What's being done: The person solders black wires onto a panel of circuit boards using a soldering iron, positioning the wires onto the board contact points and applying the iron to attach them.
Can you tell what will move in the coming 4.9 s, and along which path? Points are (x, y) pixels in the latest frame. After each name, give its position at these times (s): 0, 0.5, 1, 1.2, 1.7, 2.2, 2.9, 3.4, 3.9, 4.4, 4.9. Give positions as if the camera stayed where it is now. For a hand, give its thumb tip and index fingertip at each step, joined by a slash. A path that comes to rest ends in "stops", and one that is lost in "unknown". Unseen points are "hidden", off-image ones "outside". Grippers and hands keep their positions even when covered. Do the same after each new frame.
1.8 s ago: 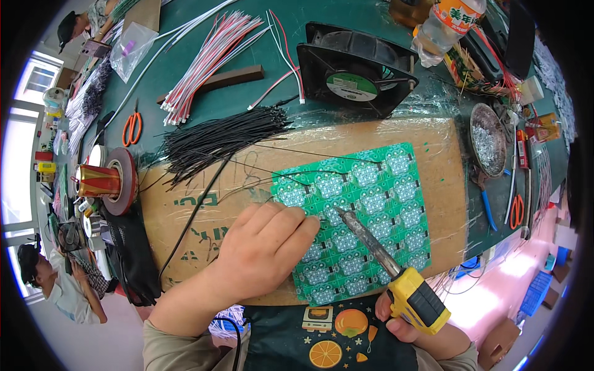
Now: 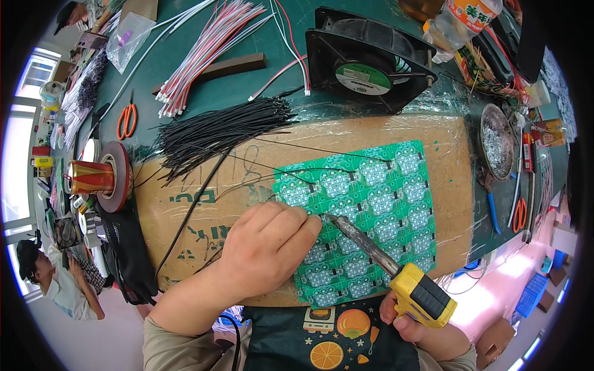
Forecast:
yellow soldering gun: (407, 280) (414, 278) (446, 261) (447, 260) (442, 277) (426, 276) (423, 272) (427, 270) (427, 271) (428, 271) (436, 268)
thin black wire: hidden hidden hidden hidden (272, 226) (288, 216) (290, 216) (290, 215) (289, 216) (290, 216) (287, 220)
left hand: (296, 235)/(317, 220) (296, 234)/(317, 220) (290, 226)/(306, 209) (286, 223)/(304, 207) (314, 241)/(335, 218) (332, 220)/(353, 208) (333, 223)/(354, 208) (334, 222)/(355, 207) (333, 224)/(354, 209) (335, 224)/(356, 208) (340, 220)/(354, 206)
right hand: (385, 320)/(386, 312) (394, 320)/(391, 310) (422, 316)/(417, 256) (424, 314)/(417, 255) (421, 330)/(418, 267) (411, 319)/(406, 306) (403, 313)/(403, 309) (408, 311)/(406, 310) (408, 312)/(406, 310) (409, 312)/(406, 306) (421, 315)/(413, 276)

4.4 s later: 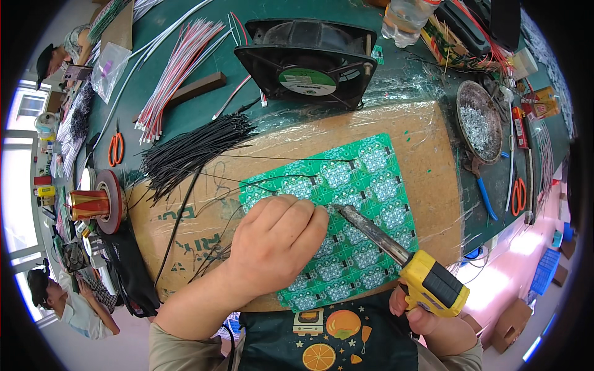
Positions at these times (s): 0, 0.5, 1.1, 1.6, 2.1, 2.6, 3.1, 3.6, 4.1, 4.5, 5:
yellow soldering gun: (418, 268) (424, 264) (421, 258) (427, 259) (433, 257) (428, 260) (427, 258) (427, 260) (430, 261) (448, 258) (448, 238)
thin black wire: (265, 224) (254, 230) (239, 237) stops
thin black wire: hidden hidden (190, 155) (265, 217) (294, 197) (296, 194) (297, 194) (297, 193) (297, 194) (296, 194) (286, 196)
left hand: (307, 228)/(323, 212) (311, 225)/(320, 210) (218, 146)/(218, 140) (316, 227)/(337, 215) (337, 211)/(358, 198) (335, 212)/(357, 197) (336, 214)/(358, 197) (336, 215)/(358, 198) (338, 217)/(359, 198) (337, 217)/(357, 198) (314, 208)/(331, 183)
right hand: (398, 311)/(398, 304) (410, 315)/(401, 274) (410, 312)/(399, 258) (417, 313)/(406, 258) (413, 302)/(411, 292) (410, 302)/(408, 293) (409, 302)/(406, 291) (411, 301)/(406, 288) (411, 302)/(407, 293) (429, 312)/(415, 257) (427, 301)/(412, 238)

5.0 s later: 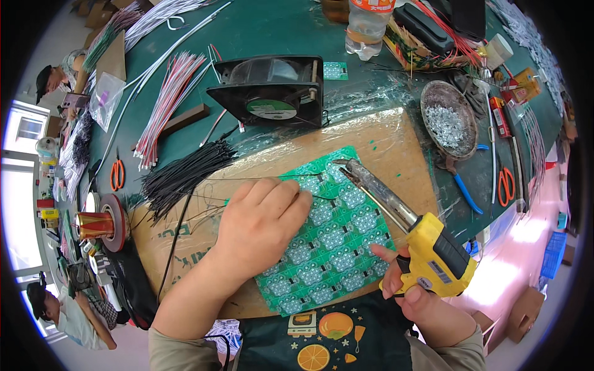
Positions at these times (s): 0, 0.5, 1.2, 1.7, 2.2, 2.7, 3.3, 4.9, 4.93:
yellow soldering gun: (424, 236) (428, 228) (437, 217) (437, 208) (436, 213) (436, 214) (416, 247) (375, 300) (374, 300)
thin black wire: hidden hidden hidden (191, 173) (189, 182) (167, 249) (260, 294) (217, 276) (217, 276)
left hand: (293, 217)/(306, 194) (266, 235)/(270, 224) (217, 219)/(217, 211) (215, 170)/(214, 162) (208, 174)/(207, 168) (198, 252)/(195, 236) (292, 308)/(307, 298) (251, 275)/(255, 265) (250, 275)/(255, 264)
right hand: (406, 298)/(390, 239) (412, 286)/(399, 237) (423, 270)/(412, 226) (424, 262)/(412, 221) (421, 264)/(410, 221) (420, 265)/(409, 222) (364, 316)/(384, 232) (357, 338)/(362, 329) (357, 338)/(362, 328)

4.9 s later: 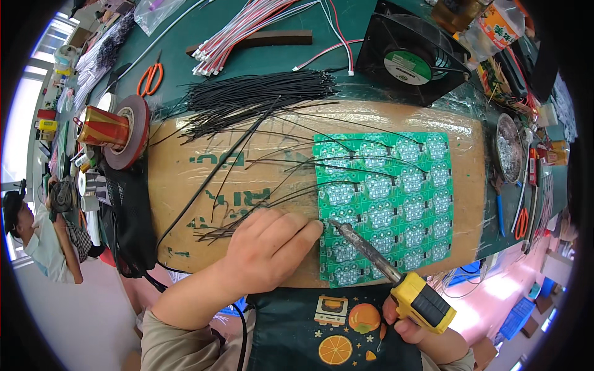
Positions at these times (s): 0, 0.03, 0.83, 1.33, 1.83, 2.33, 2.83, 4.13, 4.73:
yellow soldering gun: (408, 289) (408, 289) (410, 287) (410, 286) (409, 284) (411, 284) (408, 284) (422, 286) (422, 287)
thin black wire: (260, 229) (260, 229) (261, 229) (260, 229) (260, 229) (260, 228) (260, 229) (263, 232) (286, 230)
left hand: (301, 237)/(319, 224) (300, 236)/(319, 224) (298, 233)/(317, 223) (299, 233)/(317, 225) (299, 233)/(317, 225) (298, 233)/(317, 223) (298, 235)/(316, 224) (299, 233)/(314, 227) (323, 241)/(342, 217)
right hand: (385, 326)/(386, 318) (386, 326)/(386, 317) (385, 326)/(389, 313) (387, 323)/(389, 314) (387, 322)/(385, 311) (390, 320)/(388, 310) (388, 320)/(387, 312) (402, 322)/(397, 318) (401, 320)/(397, 311)

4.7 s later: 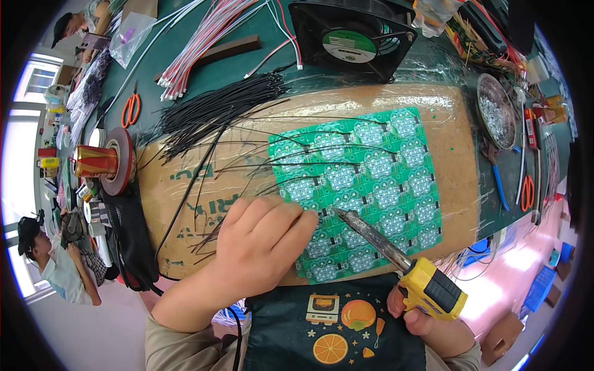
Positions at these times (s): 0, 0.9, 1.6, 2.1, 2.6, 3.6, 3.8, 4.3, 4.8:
yellow soldering gun: (419, 275) (415, 275) (410, 273) (415, 274) (411, 272) (424, 271) (456, 260) (517, 227) (411, 284)
left hand: (296, 239)/(309, 213) (298, 228)/(322, 214) (300, 225)/(321, 211) (300, 226)/(321, 211) (300, 224)/(321, 211) (301, 224)/(321, 210) (305, 228)/(322, 210) (294, 223)/(315, 211) (300, 226)/(321, 211)
right hand: (397, 312)/(394, 303) (399, 314)/(396, 295) (389, 311)/(390, 305) (397, 309)/(393, 300) (390, 311)/(390, 304) (404, 309)/(401, 304) (432, 305)/(429, 268) (490, 269)/(487, 220) (387, 318)/(391, 313)

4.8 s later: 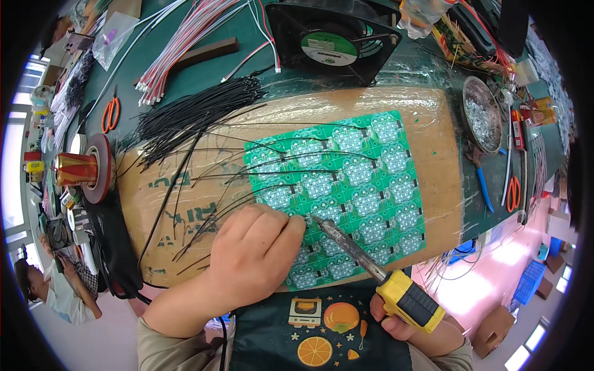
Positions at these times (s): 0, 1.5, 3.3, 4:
yellow soldering gun: (394, 288) (395, 284) (510, 183) (431, 266)
right hand: (371, 322)/(376, 316) (374, 321)/(377, 317) (500, 207)/(491, 192) (410, 308)/(403, 286)

